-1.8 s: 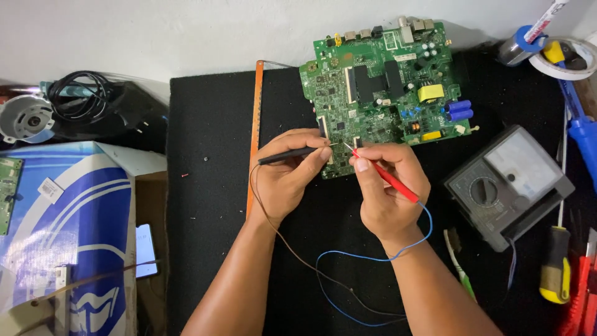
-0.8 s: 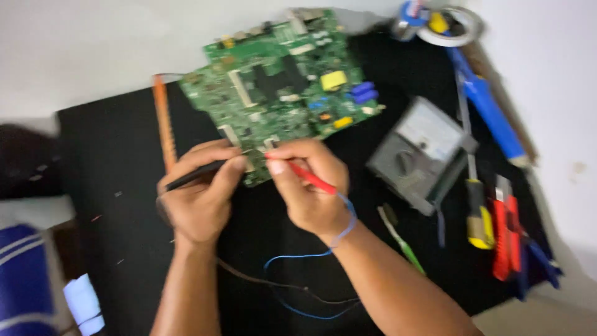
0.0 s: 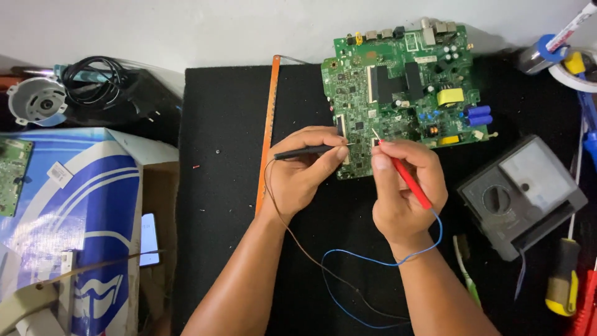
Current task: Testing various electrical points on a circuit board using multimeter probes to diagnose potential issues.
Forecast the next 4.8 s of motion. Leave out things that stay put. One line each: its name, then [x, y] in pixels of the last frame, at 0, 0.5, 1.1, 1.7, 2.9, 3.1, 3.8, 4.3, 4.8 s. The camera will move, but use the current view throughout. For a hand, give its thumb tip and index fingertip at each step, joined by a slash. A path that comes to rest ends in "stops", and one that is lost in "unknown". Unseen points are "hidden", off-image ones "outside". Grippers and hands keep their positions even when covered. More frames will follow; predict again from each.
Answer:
black multimeter probe: [307, 151] [307, 150] [299, 145] [300, 145] [291, 141] [292, 141] [290, 142] [289, 142] [302, 147]
small narrow green circuit board: [354, 119] [353, 118] [345, 121] [349, 131] [357, 142] [357, 142] [355, 145] [355, 148] [361, 163]
left hand: [343, 151]/[340, 142] [343, 147]/[339, 136] [330, 140]/[328, 130] [334, 142]/[330, 130] [324, 138]/[319, 122] [323, 137]/[320, 123] [321, 136]/[318, 124] [322, 135]/[318, 123] [335, 144]/[333, 132]
right hand: [378, 155]/[388, 148] [369, 155]/[393, 141] [361, 158]/[386, 147] [368, 165]/[386, 152] [362, 159]/[385, 149] [362, 159]/[384, 149] [362, 159]/[382, 148] [361, 160]/[382, 147] [384, 165]/[381, 154]

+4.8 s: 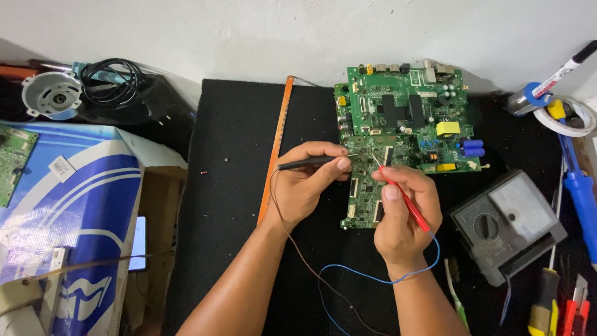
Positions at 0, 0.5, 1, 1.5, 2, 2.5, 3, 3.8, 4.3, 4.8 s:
red multimeter probe: [405, 198] [406, 198] [405, 197] [404, 197] [401, 198] [394, 193] [394, 193] [396, 194] stops
right hand: [390, 184]/[387, 174] [391, 184]/[387, 174] [390, 182]/[387, 173] [388, 182]/[388, 170] [382, 182]/[385, 172] [371, 178]/[374, 171] [370, 178]/[374, 172] [371, 178]/[373, 172] [374, 177]/[375, 170] [376, 176]/[377, 169]

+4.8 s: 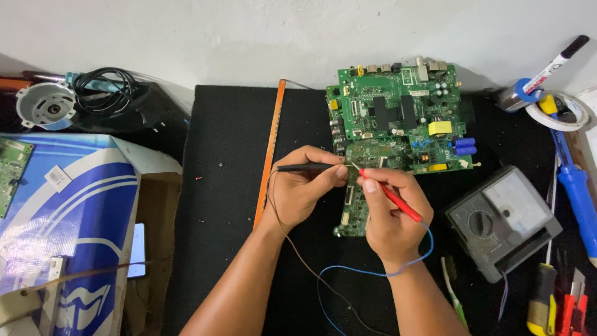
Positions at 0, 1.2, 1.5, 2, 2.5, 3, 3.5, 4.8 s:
black multimeter probe: [312, 167] [311, 166] [312, 166] [312, 166] [312, 165] [311, 165] [299, 158] [301, 162]
red multimeter probe: [391, 195] [387, 191] [390, 192] [391, 192] [390, 189] [397, 190] stops
small narrow green circuit board: [359, 188] [357, 191] [359, 191] [359, 190] [359, 190] [361, 187] [357, 178] [356, 176]
left hand: [342, 169]/[339, 159] [343, 169]/[340, 158] [344, 168]/[340, 158] [343, 168]/[339, 159] [343, 168]/[339, 159] [343, 168]/[339, 159] [329, 156]/[325, 146] [333, 162]/[330, 154]
right hand: [368, 177]/[369, 170] [365, 177]/[366, 168] [367, 177]/[370, 168] [368, 177]/[369, 170] [369, 175]/[370, 166] [377, 173]/[378, 165] [379, 174]/[381, 164] [367, 175]/[393, 160]

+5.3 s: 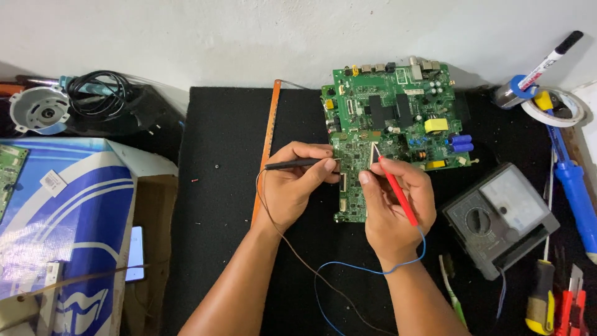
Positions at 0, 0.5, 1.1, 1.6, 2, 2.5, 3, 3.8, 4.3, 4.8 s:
red multimeter probe: [397, 190] [398, 191] [397, 190] [398, 189] [404, 189] [407, 188] [404, 193] [399, 186] [410, 187] [413, 185]
small narrow green circuit board: [354, 174] [352, 171] [349, 168] [350, 168] [355, 165] [356, 164] [353, 161] [351, 160] [364, 155] [367, 154]
left hand: [331, 164]/[328, 156] [327, 158]/[323, 152] [323, 157]/[318, 151] [322, 156]/[319, 150] [331, 163]/[327, 155] [339, 170]/[334, 159] [335, 163]/[331, 154] [332, 160]/[330, 149] [331, 160]/[331, 151] [335, 163]/[334, 155]
right hand: [365, 174]/[388, 162] [376, 176]/[385, 165] [363, 176]/[388, 162] [364, 176]/[390, 162] [368, 174]/[398, 160] [371, 172]/[400, 159] [386, 174]/[385, 166] [364, 172]/[391, 157] [372, 169]/[405, 158] [376, 168]/[410, 158]

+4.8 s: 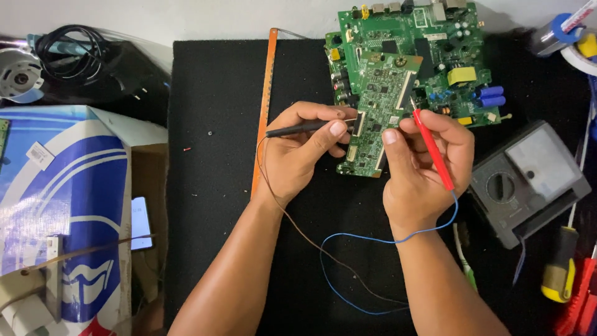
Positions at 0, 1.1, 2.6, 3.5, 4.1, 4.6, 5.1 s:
red multimeter probe: [433, 149] [430, 144] [423, 154] [406, 164] stops
small narrow green circuit board: [379, 114] [377, 118] [370, 122] [363, 135] [366, 137] [355, 143] [351, 146]
left hand: [342, 126]/[340, 117] [341, 118]/[341, 121] [336, 121]/[334, 111] [335, 119]/[337, 110] [339, 128]/[341, 118] [334, 131]/[341, 124] [331, 134]/[339, 124]
right hand: [389, 131]/[430, 117] [391, 132]/[418, 111] [383, 135]/[416, 118] [382, 145]/[384, 136] [377, 144]/[382, 140] [381, 141]/[385, 136] [384, 145]/[385, 133]

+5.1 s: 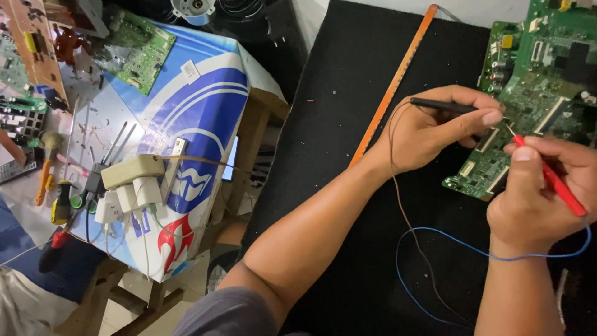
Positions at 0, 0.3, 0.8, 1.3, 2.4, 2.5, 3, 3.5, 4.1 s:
black multimeter probe: [451, 107] [452, 107] [450, 106] [451, 109] [451, 108] [452, 108] [415, 104] [423, 114] [429, 109]
red multimeter probe: [551, 177] [552, 177] [551, 174] [556, 173] [577, 173] [583, 171] [583, 174] [569, 179] [574, 192]
small narrow green circuit board: [508, 137] [514, 140] [513, 138] [512, 142] [517, 140] [518, 140] [527, 139] [509, 141] [482, 107]
left hand: [492, 118]/[500, 112] [495, 116]/[500, 113] [496, 116]/[496, 112] [495, 119]/[497, 112] [498, 119]/[496, 106] [499, 119]/[495, 105] [461, 78]/[483, 103] [489, 114]/[492, 102] [442, 74]/[448, 82]
right hand: [529, 153]/[537, 141] [531, 150]/[536, 143] [529, 147]/[532, 144] [533, 148]/[535, 144] [562, 144]/[569, 135] [571, 143]/[577, 136] [542, 139]/[591, 134] [526, 146]/[567, 143] [509, 144]/[540, 145]

